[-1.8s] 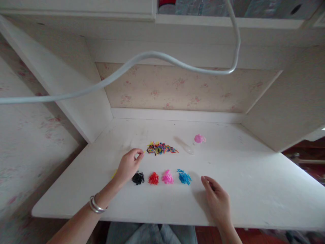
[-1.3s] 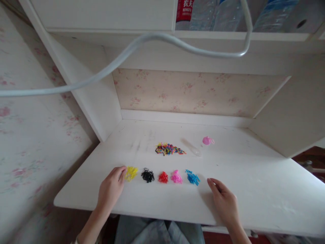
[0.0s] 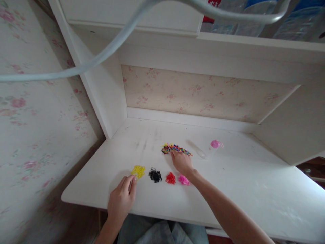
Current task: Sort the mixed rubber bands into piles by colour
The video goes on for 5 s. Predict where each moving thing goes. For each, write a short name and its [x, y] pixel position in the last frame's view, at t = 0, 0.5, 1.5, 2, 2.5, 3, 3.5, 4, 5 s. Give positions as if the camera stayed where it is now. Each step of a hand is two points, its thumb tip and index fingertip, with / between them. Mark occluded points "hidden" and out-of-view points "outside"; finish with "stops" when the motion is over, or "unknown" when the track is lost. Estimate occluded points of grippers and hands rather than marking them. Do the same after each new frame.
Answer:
black rubber band: [171, 153] [154, 169] hidden hidden hidden hidden hidden hidden hidden
yellow rubber band: hidden hidden hidden hidden [170, 149] [152, 152] [138, 169] hidden hidden
left hand: [135, 182]/[135, 178] [136, 182]/[136, 179] [149, 175]/[150, 175] [174, 157]/[172, 158] [171, 151]/[170, 152] [153, 153]/[151, 153] [136, 173]/[135, 171] [154, 180]/[154, 178] [149, 179]/[150, 177]
right hand: [172, 153]/[172, 154] [160, 171]/[160, 175] [223, 177]/[220, 177] [224, 175]/[220, 176] [225, 175]/[220, 175] [224, 176]/[220, 176] [222, 177]/[219, 178] [220, 177]/[217, 178] [190, 153]/[189, 153]

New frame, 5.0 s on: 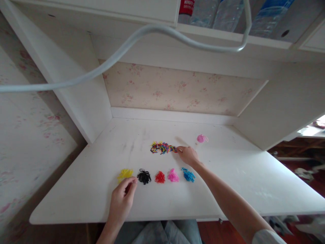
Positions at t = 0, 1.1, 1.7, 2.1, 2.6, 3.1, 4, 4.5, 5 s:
blue rubber band: [178, 150] [184, 151] [183, 150] [186, 169] hidden hidden hidden hidden hidden
red rubber band: hidden hidden [183, 153] [183, 153] [183, 153] [184, 153] [163, 174] hidden hidden
left hand: [136, 182]/[137, 180] [139, 183]/[140, 180] [140, 183]/[141, 181] [142, 185]/[143, 182] [180, 168]/[179, 171] [187, 154]/[186, 156] [164, 174]/[166, 174] [127, 179]/[126, 177] [123, 180]/[122, 178]
right hand: [179, 150]/[177, 150] [187, 150]/[185, 153] [185, 148]/[185, 151] [190, 168]/[188, 171] [205, 171]/[201, 174] [209, 169]/[203, 173] [207, 171]/[202, 173] [203, 171]/[199, 174] [173, 153]/[172, 154]

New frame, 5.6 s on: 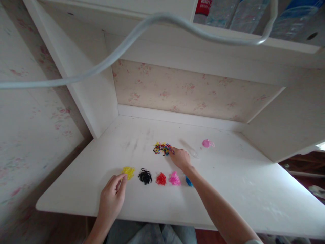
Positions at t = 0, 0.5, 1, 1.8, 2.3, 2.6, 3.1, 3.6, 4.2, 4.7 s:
pink rubber band: hidden [174, 152] [179, 163] hidden hidden hidden hidden hidden hidden hidden
black rubber band: hidden hidden hidden hidden hidden [165, 153] [164, 151] [149, 167] hidden hidden
left hand: [126, 179]/[126, 177] [127, 179]/[127, 177] [128, 180]/[128, 178] [140, 177]/[141, 174] [165, 155]/[164, 154] [164, 153]/[163, 155] [166, 155]/[165, 156] [146, 168]/[146, 169] [137, 180]/[136, 180] [134, 180]/[129, 191]
right hand: [171, 151]/[171, 152] [174, 151]/[172, 151] [182, 162]/[179, 163] [206, 175]/[203, 175] [207, 176]/[203, 176] [207, 176]/[203, 176] [205, 176]/[201, 177] [205, 176]/[201, 176] [202, 172]/[198, 173] [172, 157]/[172, 155]

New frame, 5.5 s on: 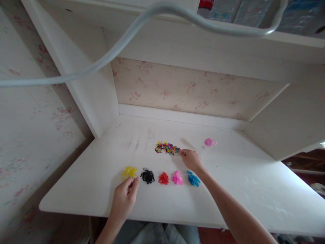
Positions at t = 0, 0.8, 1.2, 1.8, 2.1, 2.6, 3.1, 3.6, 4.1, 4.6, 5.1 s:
blue rubber band: hidden hidden hidden [182, 154] [183, 154] [185, 154] [198, 176] hidden hidden hidden hidden
blue rubber band: hidden hidden hidden hidden hidden hidden hidden hidden hidden [170, 148] [197, 174]
left hand: [139, 181]/[133, 192] [139, 182]/[135, 192] [141, 182]/[136, 193] [141, 181]/[136, 192] [141, 181]/[136, 192] [141, 182]/[135, 193] [146, 181]/[142, 189] [172, 157]/[170, 157] [171, 152]/[169, 152] [172, 151]/[171, 152] [197, 172]/[195, 173]
right hand: [182, 152]/[181, 155] [186, 159]/[184, 160] [200, 171]/[197, 173] [184, 155]/[183, 156] [185, 155]/[184, 155] [187, 155]/[186, 157] [201, 176]/[198, 177] [213, 174]/[208, 174] stops

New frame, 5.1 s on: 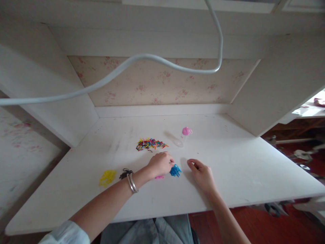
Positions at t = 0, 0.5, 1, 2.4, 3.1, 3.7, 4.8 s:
black rubber band: [150, 151] [150, 151] [150, 151] [136, 158] hidden hidden hidden
black rubber band: hidden hidden [136, 148] [136, 148] [136, 148] [136, 148] [120, 173]
left hand: [174, 163]/[174, 164] [142, 158]/[144, 158] [108, 183]/[107, 194] [106, 179]/[101, 193] [130, 158]/[132, 158] [135, 148]/[136, 149] [116, 170]/[117, 174]
right hand: [190, 162]/[187, 163] [189, 162]/[187, 164] [175, 157]/[175, 158] [137, 158]/[139, 163] [192, 166]/[192, 165] stops

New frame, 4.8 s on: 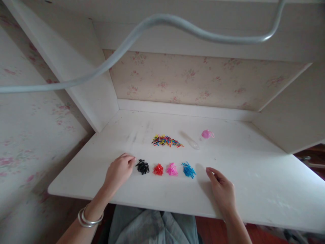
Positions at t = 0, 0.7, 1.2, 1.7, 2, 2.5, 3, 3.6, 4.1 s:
black rubber band: hidden hidden [162, 143] [168, 141] [149, 156] [144, 160] hidden hidden hidden
left hand: [135, 159]/[136, 164] [114, 166]/[113, 179] [111, 166]/[113, 180] [110, 166]/[114, 179] [111, 166]/[114, 179] [113, 167]/[115, 179] [124, 166]/[123, 178] [153, 142]/[151, 143] [145, 142]/[145, 144]
right hand: [209, 171]/[207, 170] [180, 152]/[179, 154] [163, 144]/[165, 146] [168, 141]/[170, 145] [152, 153]/[153, 157] [148, 158]/[150, 161] [199, 161]/[197, 162] [207, 168]/[203, 168] [207, 167]/[203, 168]

